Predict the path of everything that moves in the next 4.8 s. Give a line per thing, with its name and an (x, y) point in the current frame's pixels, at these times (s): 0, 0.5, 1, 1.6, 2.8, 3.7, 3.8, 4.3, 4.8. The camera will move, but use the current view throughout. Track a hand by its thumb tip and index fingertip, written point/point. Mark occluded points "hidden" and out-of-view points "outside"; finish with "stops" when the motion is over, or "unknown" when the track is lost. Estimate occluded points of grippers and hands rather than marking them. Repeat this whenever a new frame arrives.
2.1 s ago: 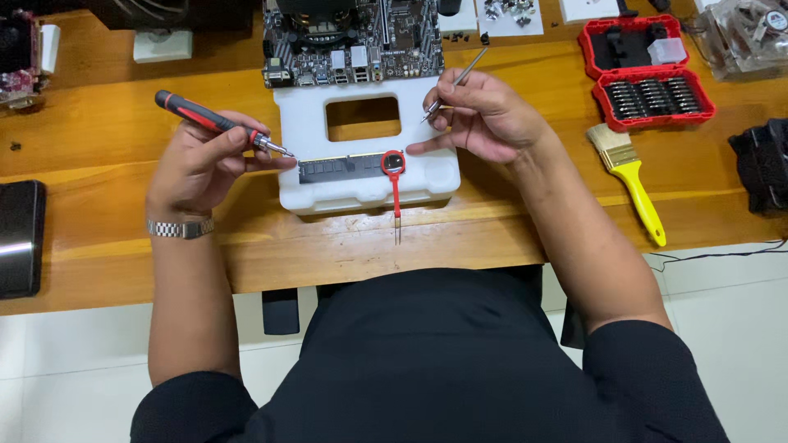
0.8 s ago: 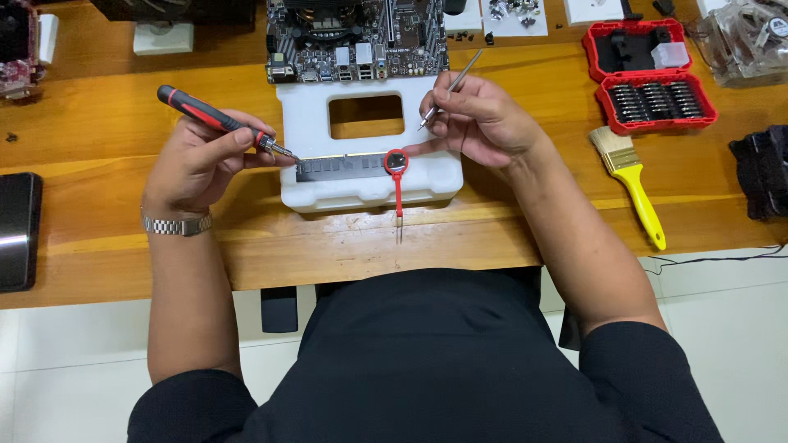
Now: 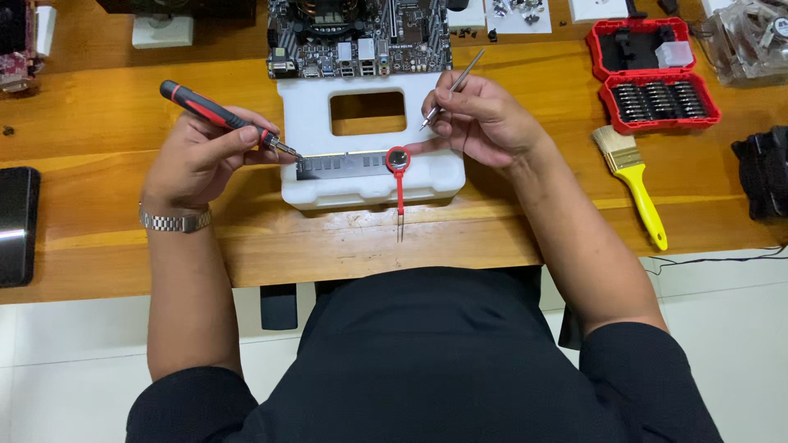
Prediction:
red and black screwdriver: (228, 119) (230, 119) (230, 118) (229, 108) (335, 104) stops
thin silver craft knife: (452, 89) (454, 88) (452, 89) (460, 86) (451, 111) stops
left hand: (256, 137)/(269, 131) (257, 135)/(270, 131) (258, 135)/(272, 130) (264, 121)/(273, 114) (364, 127)/(369, 128) stops
right hand: (439, 99)/(445, 103) (440, 98)/(444, 104) (439, 98)/(443, 102) (438, 104)/(442, 99) (418, 139)/(431, 131) stops

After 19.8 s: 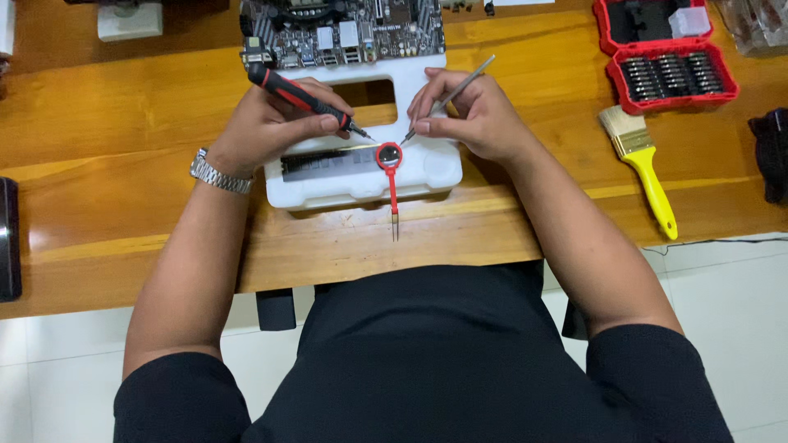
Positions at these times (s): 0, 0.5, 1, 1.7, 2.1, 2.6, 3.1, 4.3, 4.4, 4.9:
left hand: (341, 123)/(349, 115) (342, 127)/(352, 118) (344, 135)/(354, 123) (342, 133)/(352, 122) (343, 134)/(354, 123) (348, 141)/(359, 128) (350, 141)/(359, 120) stops

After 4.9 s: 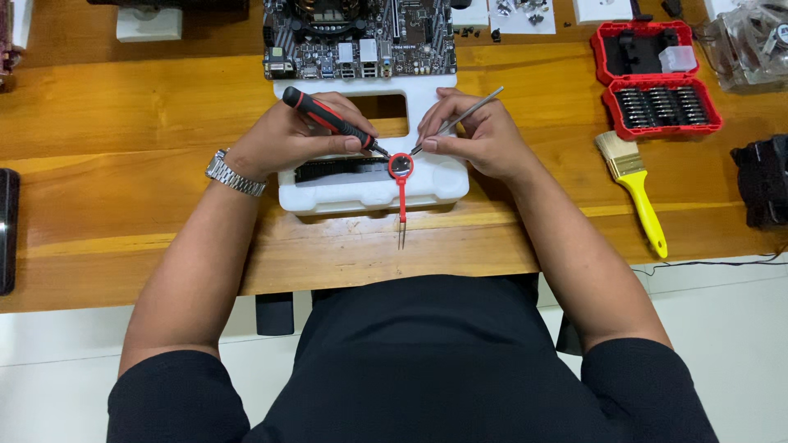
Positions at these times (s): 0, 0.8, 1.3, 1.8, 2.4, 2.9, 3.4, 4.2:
red and black screwdriver: (334, 122) (334, 122) (336, 123) (323, 108) (226, 101) (200, 135) (198, 136) (217, 138)
thin silver craft knife: (457, 121) (456, 119) (456, 117) (459, 117) (475, 103) (488, 85) (480, 102) (469, 104)
left hand: (362, 148)/(372, 129) (364, 147)/(373, 127) (366, 149)/(376, 127) (353, 127)/(363, 115) (258, 125)/(275, 115) (220, 164)/(246, 162) (210, 160)/(242, 159) (234, 170)/(259, 164)
right hand: (421, 148)/(432, 138) (420, 144)/(430, 134) (419, 144)/(430, 136) (425, 141)/(440, 134) (444, 117)/(452, 113) (482, 82)/(473, 101) (484, 95)/(473, 111) (467, 90)/(454, 115)

